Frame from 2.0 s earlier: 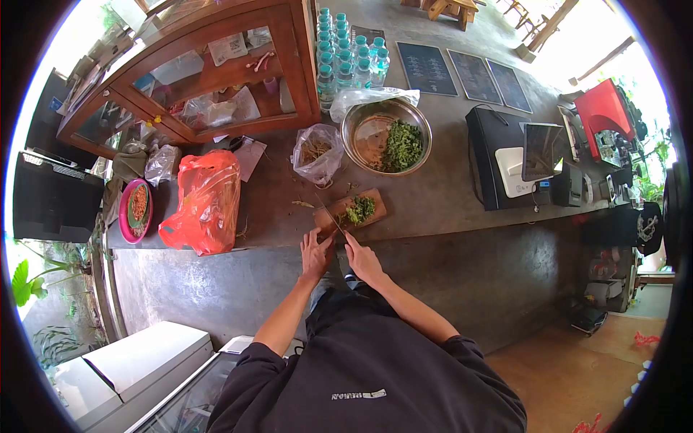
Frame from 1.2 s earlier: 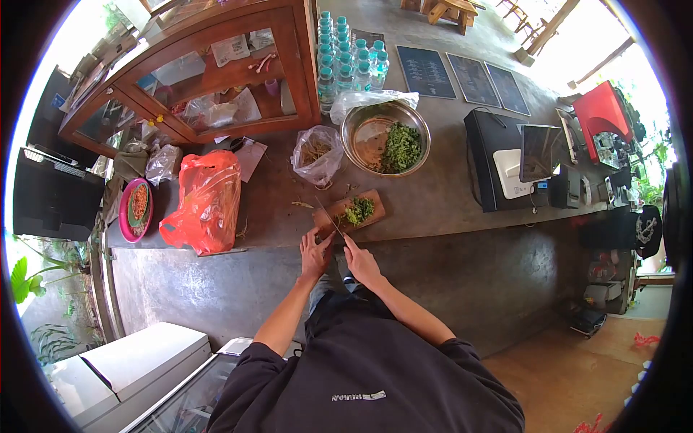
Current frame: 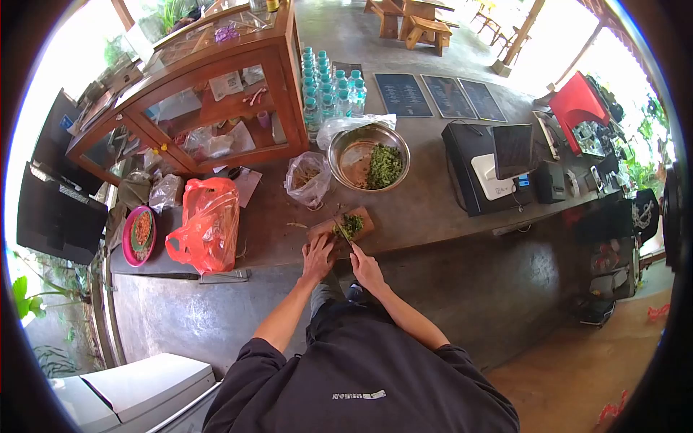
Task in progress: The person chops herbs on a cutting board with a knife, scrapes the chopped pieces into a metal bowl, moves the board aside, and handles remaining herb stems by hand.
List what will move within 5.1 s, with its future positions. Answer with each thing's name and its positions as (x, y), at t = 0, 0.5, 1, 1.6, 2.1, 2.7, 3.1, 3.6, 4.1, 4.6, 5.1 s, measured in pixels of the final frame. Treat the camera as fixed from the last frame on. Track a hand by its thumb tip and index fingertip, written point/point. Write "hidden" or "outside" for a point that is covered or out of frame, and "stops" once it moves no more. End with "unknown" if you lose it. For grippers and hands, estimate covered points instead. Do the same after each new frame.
wooden cutting board: (341, 228) (341, 228) (341, 230) (344, 201) (364, 157) (360, 146) (368, 145) (367, 146) (371, 146) stops
kitchen knife: (345, 235) (366, 233) (369, 229) (389, 205) (371, 176) (386, 170) (375, 165) (390, 175) (380, 162) (389, 169) (387, 169)
batch of chopped green herbs: (350, 226) (351, 226) (349, 227) (352, 197) (373, 153) (389, 154) (390, 153) (394, 160) hidden hidden hidden
left hand: (334, 254)/(333, 237) (338, 252)/(329, 226) (332, 254)/(322, 223) (331, 227)/(319, 197) (347, 172)/(343, 138) (354, 160)/(354, 129) (357, 158)/(358, 126) (356, 157)/(362, 123) (357, 158)/(368, 120) (358, 157)/(375, 120) (359, 152)/(368, 113)
right hand: (352, 254)/(353, 243) (369, 247)/(372, 238) (372, 245)/(375, 236) (392, 232)/(394, 229) (377, 197)/(378, 195) (390, 191)/(389, 193) (382, 183)/(380, 185) (391, 190)/(389, 192) (385, 180)/(379, 183) (391, 186)/(385, 189) (390, 186)/(385, 189)

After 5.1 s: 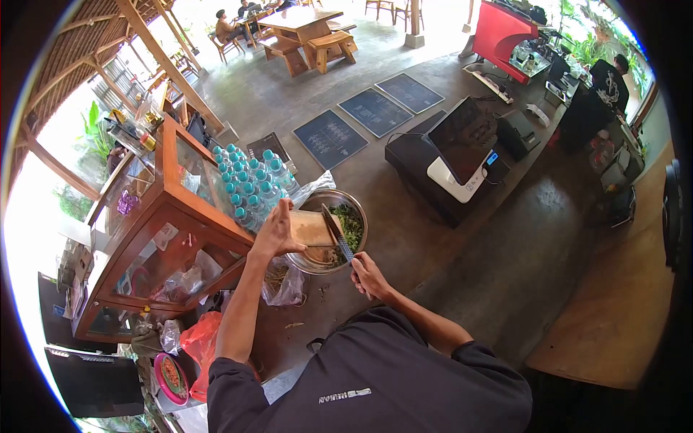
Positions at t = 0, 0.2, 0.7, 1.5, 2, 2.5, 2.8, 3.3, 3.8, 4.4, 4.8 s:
wooden cutting board: (311, 228) (308, 230) (298, 237) (300, 231) (298, 221) (300, 224) (292, 237) (299, 241) stops
kitchen knife: (342, 242) (349, 243) (356, 238) (355, 231) (350, 226) (343, 230) (349, 231) (349, 247) (348, 248) (343, 246) (353, 245)
left hand: (304, 248)/(290, 205) (297, 248)/(281, 207) (292, 254)/(277, 214) (294, 246)/(284, 210) (294, 235)/(287, 197) (294, 238)/(285, 203) (284, 252)/(276, 217) (296, 253)/(288, 222) stops
right hand: (353, 260)/(351, 262) (358, 258)/(356, 260) (361, 255)/(362, 255) (360, 250)/(364, 247) (357, 241)/(361, 240) (352, 247)/(356, 241) (356, 250)/(362, 246) (360, 263)/(366, 265) (361, 265)/(367, 268) (354, 266)/(360, 263) (361, 265)/(366, 263)

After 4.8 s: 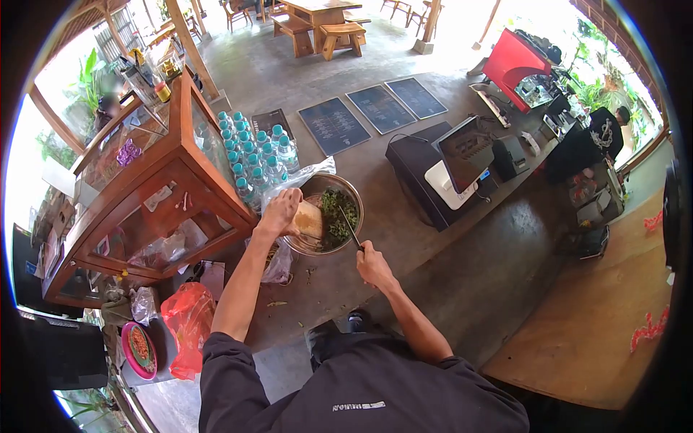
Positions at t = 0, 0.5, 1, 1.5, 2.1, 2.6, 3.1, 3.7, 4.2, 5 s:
wooden cutting board: (305, 219) (297, 225) (291, 223) (292, 224) (302, 215) (293, 212) (302, 201) (294, 223) (304, 225) (292, 311)
kitchen knife: (353, 232) (350, 226) (336, 229) (329, 229) (344, 228) (339, 229) (353, 222) (361, 214) (346, 230) (335, 289)
left hand: (297, 231)/(298, 199) (289, 239)/(286, 210) (283, 235)/(277, 204) (283, 236)/(280, 203) (291, 226)/(292, 196) (284, 225)/(279, 196) (292, 209)/(289, 182) (285, 239)/(268, 204) (300, 246)/(279, 214) (281, 337)/(258, 321)
right hand: (360, 251)/(362, 251) (354, 244)/(357, 240) (340, 243)/(344, 239) (336, 245)/(340, 243) (346, 252)/(348, 248) (344, 253)/(345, 252) (362, 245)/(361, 244) (371, 237)/(369, 236) (356, 251)/(356, 247) (338, 314)/(340, 308)

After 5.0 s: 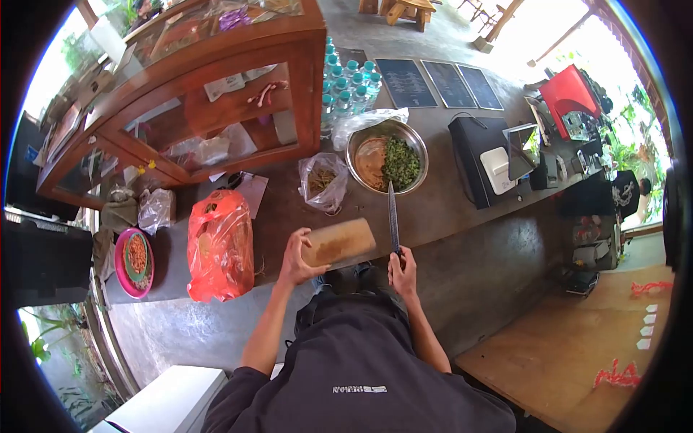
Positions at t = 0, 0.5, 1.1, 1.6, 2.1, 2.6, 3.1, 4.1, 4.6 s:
kitchen knife: (394, 228) (367, 241) (360, 236) (350, 239) (353, 238) (357, 237) (379, 229) (383, 217) (372, 223)
clear plastic bag of stems: (323, 182) (323, 182) (323, 182) (323, 182) (323, 182) (323, 182) (325, 179) (281, 188) (294, 176)
single herb stem: hidden hidden hidden hidden (234, 258) (291, 241) hidden hidden hidden
left hand: (328, 266)/(308, 244) (325, 270)/(312, 248) (269, 263)/(259, 255) (261, 277)/(262, 271) (227, 257)/(228, 256) (287, 238)/(287, 238) (317, 186)/(305, 180) (263, 206)/(263, 207) (272, 182)/(279, 181)
right hand: (392, 254)/(392, 249) (369, 266)/(370, 262) (363, 259)/(366, 256) (354, 262)/(357, 258) (357, 259)/(359, 255) (362, 258)/(364, 253) (381, 244)/(385, 238) (384, 227)/(387, 218) (376, 231)/(376, 224)

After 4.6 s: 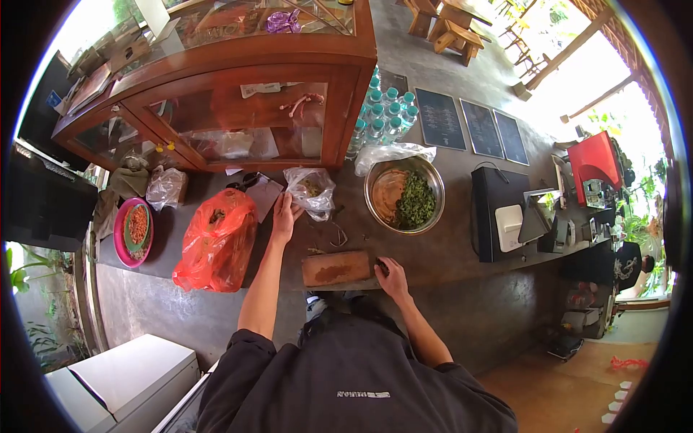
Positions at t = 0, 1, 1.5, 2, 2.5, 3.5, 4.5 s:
kitchen knife: (375, 257) (365, 252) (347, 241) (350, 245) (328, 244) (341, 250) (365, 257)
clear plastic bag of stems: (310, 192) (306, 190) (310, 187) (327, 189) (336, 194) stops
left hand: (287, 193)/(294, 194) (277, 187)/(287, 184) (284, 186)/(295, 181) (303, 182)/(313, 181) (286, 196)/(280, 190) (276, 194)/(275, 187) (314, 243)/(317, 229)
right hand: (376, 265)/(379, 258) (370, 264)/(372, 256) (363, 262)/(365, 253) (361, 260)/(363, 250) (337, 252)/(340, 241) (345, 262)/(348, 252) (371, 275)/(375, 266)

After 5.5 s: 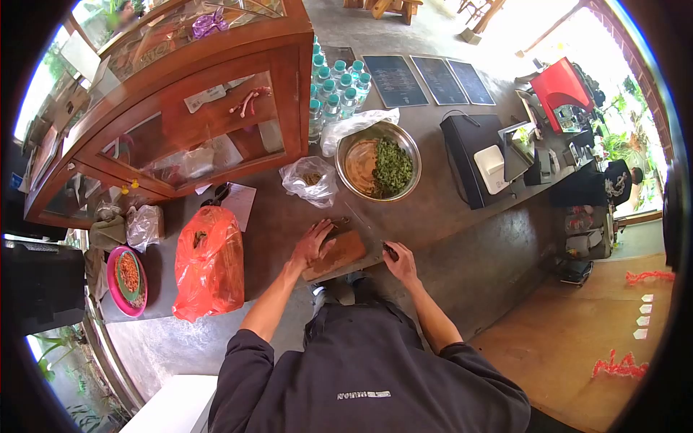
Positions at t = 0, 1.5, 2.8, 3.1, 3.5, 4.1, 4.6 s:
wooden cutting board: (335, 253) (321, 232) (277, 217) stops
kitchen knife: (375, 235) (398, 230) (383, 234) (388, 222) stops
left hand: (334, 243)/(332, 225) (324, 255)/(316, 220) (311, 232)/(306, 211) (343, 245)/(332, 219) (333, 256)/(321, 231) (343, 256)/(328, 233) (343, 257)/(330, 234)
right hand: (386, 250)/(388, 241) (407, 248)/(409, 239) (393, 251)/(393, 242) (395, 238)/(397, 228) (387, 247)/(390, 231) (343, 249)/(345, 231) (344, 244)/(347, 225)

